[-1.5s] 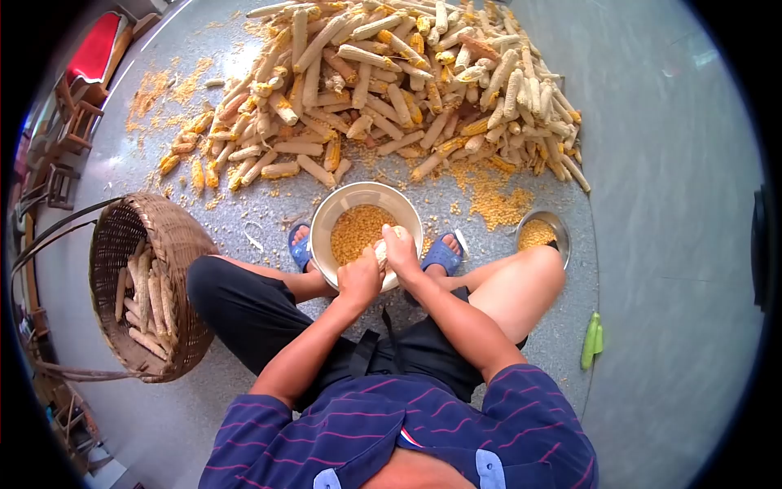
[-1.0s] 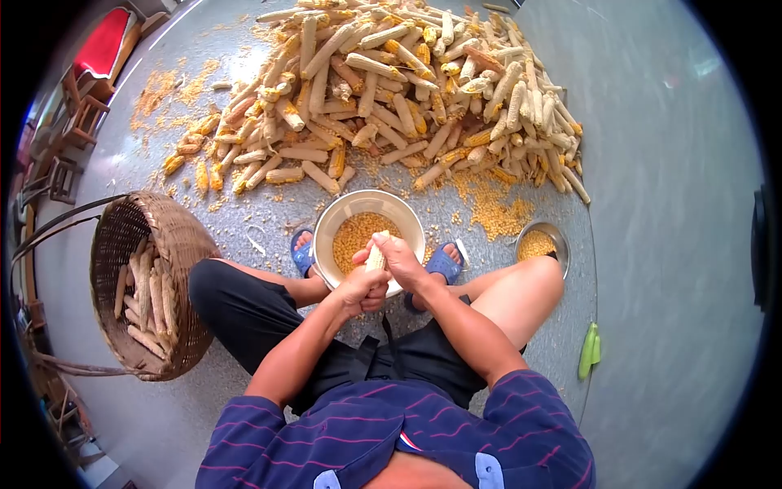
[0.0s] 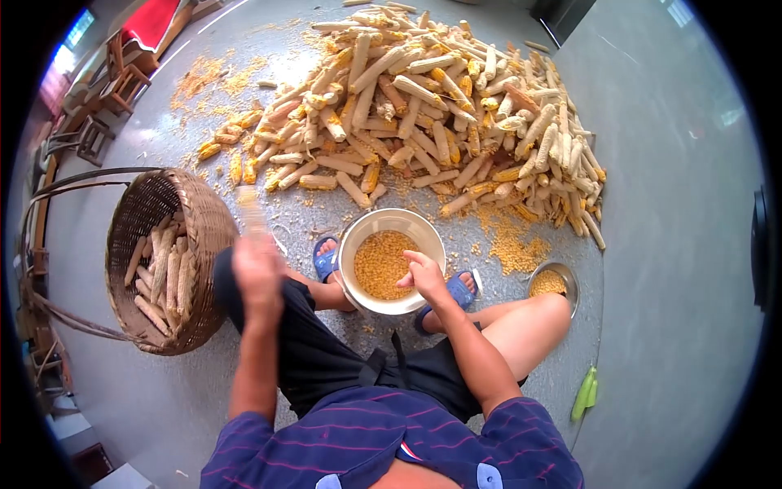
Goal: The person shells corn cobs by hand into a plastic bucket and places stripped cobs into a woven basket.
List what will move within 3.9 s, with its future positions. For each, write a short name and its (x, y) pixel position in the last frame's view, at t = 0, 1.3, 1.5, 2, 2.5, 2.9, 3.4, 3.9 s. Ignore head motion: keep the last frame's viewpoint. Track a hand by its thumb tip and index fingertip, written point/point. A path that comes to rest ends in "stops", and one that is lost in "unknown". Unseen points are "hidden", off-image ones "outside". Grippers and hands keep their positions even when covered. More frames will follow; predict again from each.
long pale corn cob with yellowish tip: (458, 204) (453, 189) (429, 197) (396, 268) (390, 282) stops
left hand: (265, 238)/(268, 237) (332, 207)/(334, 201) (372, 219)/(373, 188) (400, 288)/(387, 267) (398, 293)/(399, 291) (396, 301)/(386, 283) (391, 300)/(382, 287) (397, 300)/(387, 280)
right hand: (410, 264)/(401, 255) (465, 200)/(471, 191) (465, 214)/(458, 197) (402, 246)/(402, 236) (401, 262)/(396, 249) (396, 269)/(401, 260) (399, 262)/(397, 260) (395, 264)/(394, 254)

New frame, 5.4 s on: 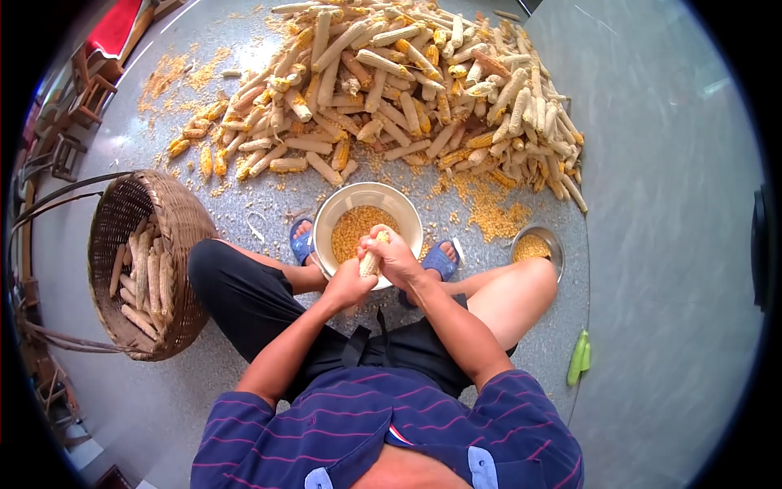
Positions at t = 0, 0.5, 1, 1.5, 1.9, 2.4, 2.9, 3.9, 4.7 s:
long pale corn cob with yellowish tip: (370, 262) (366, 270) (357, 265) (360, 260) (361, 257) (161, 238) (160, 255) (159, 280) (159, 280)
corn cob with rows of yellow kernels: (324, 169) (324, 169) (324, 169) (324, 169) (324, 169) (324, 169) (324, 169) (361, 190) (373, 251)
left hand: (377, 281)/(374, 285) (380, 277)/(375, 281) (360, 260)/(367, 273) (352, 240)/(372, 267) (352, 237)/(373, 266) (152, 254)/(172, 239) (149, 206)/(161, 187) (326, 189)/(319, 160) (372, 252)/(387, 271)
right hand: (369, 241)/(371, 235) (373, 237)/(370, 236) (380, 224)/(359, 229) (382, 230)/(374, 233) (387, 222)/(378, 221) (388, 229)/(377, 212) (389, 169)/(382, 168) (365, 169)/(364, 159) (386, 229)/(385, 213)

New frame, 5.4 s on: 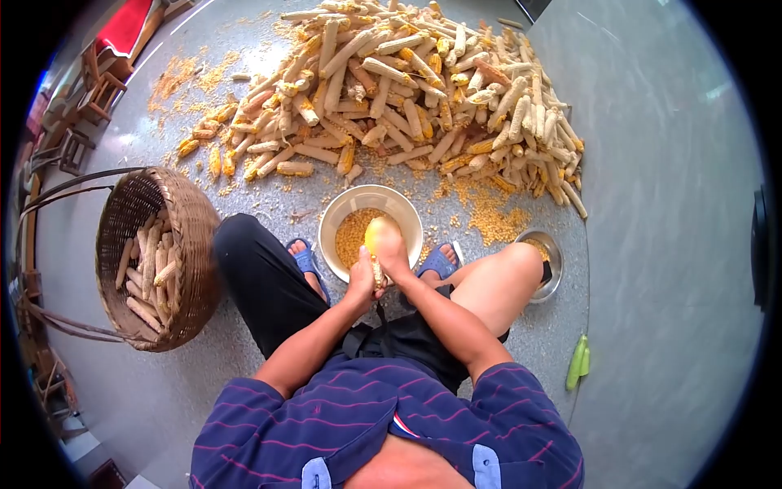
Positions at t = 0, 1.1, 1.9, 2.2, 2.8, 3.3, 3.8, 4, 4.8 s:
corn cob with rows of yellow kernels: (375, 254) (379, 242) (377, 242) (379, 247) (377, 248) (372, 245) (385, 243) (383, 246) (394, 242)
left hand: (362, 248)/(383, 267) (374, 249)/(379, 251) (374, 252)/(375, 259) (374, 255)/(381, 263) (369, 250)/(381, 255) (361, 246)/(378, 260) (379, 242)/(390, 259) (382, 243)/(387, 259) (375, 239)/(388, 258)
right hand: (371, 240)/(372, 232) (385, 222)/(375, 220) (388, 220)/(376, 222) (386, 223)/(376, 231) (379, 230)/(373, 229) (374, 238)/(369, 236) (383, 219)/(377, 222) (379, 219)/(376, 223) (390, 215)/(394, 220)

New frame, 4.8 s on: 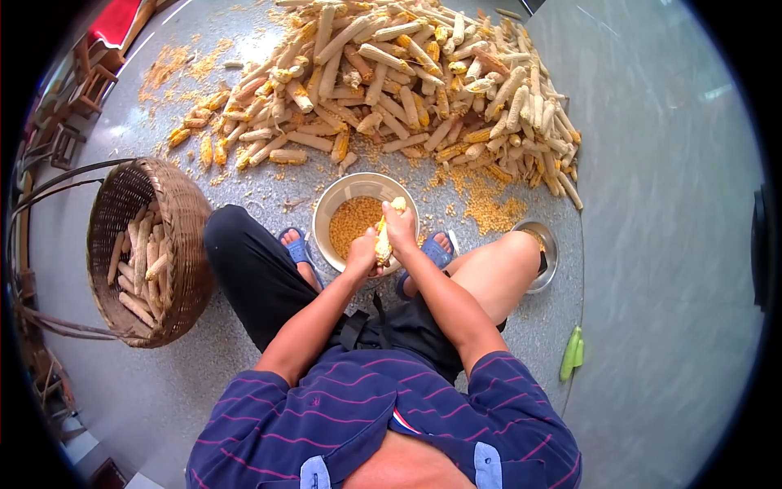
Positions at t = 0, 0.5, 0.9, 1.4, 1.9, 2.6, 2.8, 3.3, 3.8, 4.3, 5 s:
corn cob with rows of yellow kernels: (389, 231) (387, 229) (387, 227) (375, 221) (374, 230) (378, 235) (374, 235) stops
left hand: (371, 228)/(384, 248) (374, 229)/(388, 252) (374, 228)/(388, 242) (386, 236)/(385, 237) (383, 244)/(385, 245) (385, 256)/(380, 257) (375, 256)/(367, 253) (385, 254)/(380, 260) (368, 246)/(359, 240) (383, 256)/(377, 258) (372, 249)/(363, 246)
right hand: (386, 203)/(390, 208) (383, 201)/(390, 203) (382, 197)/(388, 199) (377, 201)/(375, 196) (374, 221)/(375, 213) (376, 214)/(373, 211) (365, 220)/(366, 216) (371, 210)/(368, 211) (380, 201)/(379, 201) (376, 220)/(371, 199) (368, 213)/(373, 208)

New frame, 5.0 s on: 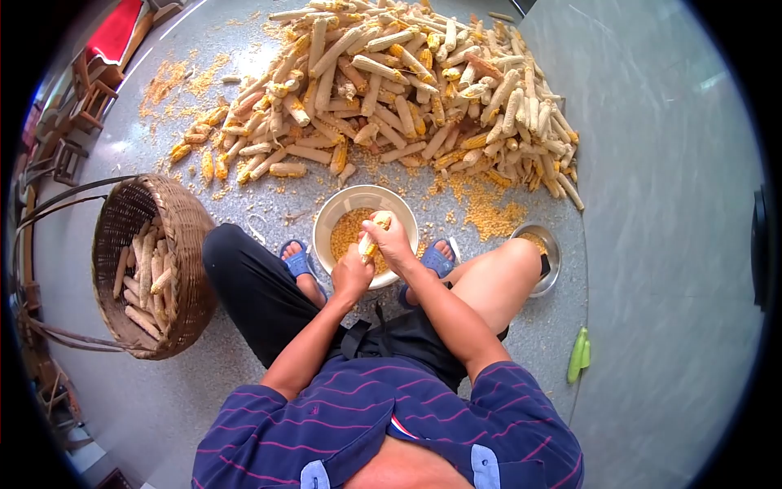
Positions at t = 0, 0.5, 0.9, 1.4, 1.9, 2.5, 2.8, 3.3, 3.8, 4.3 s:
left hand: (372, 259)/(362, 256) (374, 258)/(367, 253) (383, 257)/(384, 245) (381, 263)/(375, 265) (377, 258)/(375, 255) (379, 260)/(370, 258) (350, 229)/(346, 227) (347, 224)/(359, 231) (354, 232)/(359, 238) (353, 230)/(361, 239)
right hand: (365, 224)/(371, 218) (375, 222)/(368, 217) (359, 233)/(375, 217) (361, 242)/(373, 208) (360, 232)/(373, 211) (375, 223)/(379, 219) (377, 235)/(385, 236) (366, 261)/(375, 250) (367, 270)/(373, 269) (379, 272)/(386, 259)

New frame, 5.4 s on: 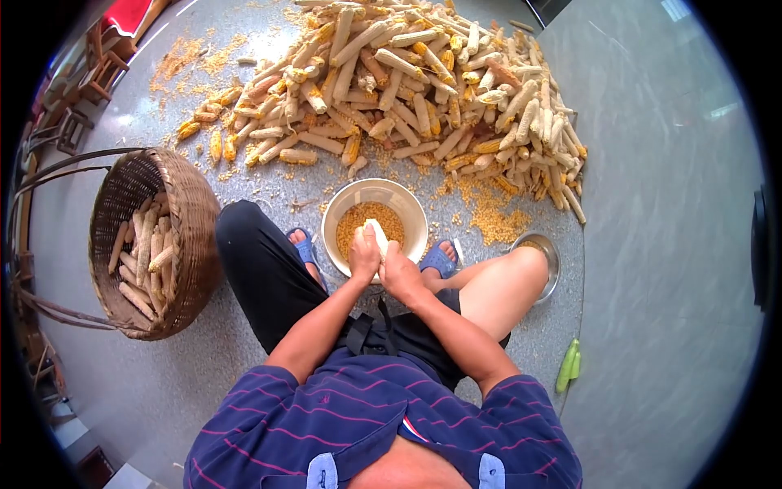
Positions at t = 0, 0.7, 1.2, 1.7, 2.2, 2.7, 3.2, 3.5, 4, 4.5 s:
corn cob with rows of yellow kernels: (381, 243) (382, 236) (381, 241) (383, 238) (383, 236) (383, 237) (387, 239) (389, 238) (390, 231) (377, 226)
left hand: (369, 225)/(370, 235) (359, 219)/(373, 224) (361, 221)/(372, 220) (362, 219)/(375, 218) (365, 219)/(376, 214) (365, 223)/(375, 215) (371, 219)/(382, 216) (374, 220)/(378, 225) (381, 224)/(380, 229) (354, 211)/(366, 208)
right hand: (382, 263)/(392, 253) (386, 258)/(396, 240) (381, 258)/(390, 245) (387, 258)/(394, 241) (392, 257)/(395, 235) (388, 256)/(393, 234) (389, 245)/(384, 257) (386, 246)/(387, 255) (392, 250)/(405, 237) (398, 234)/(385, 242)

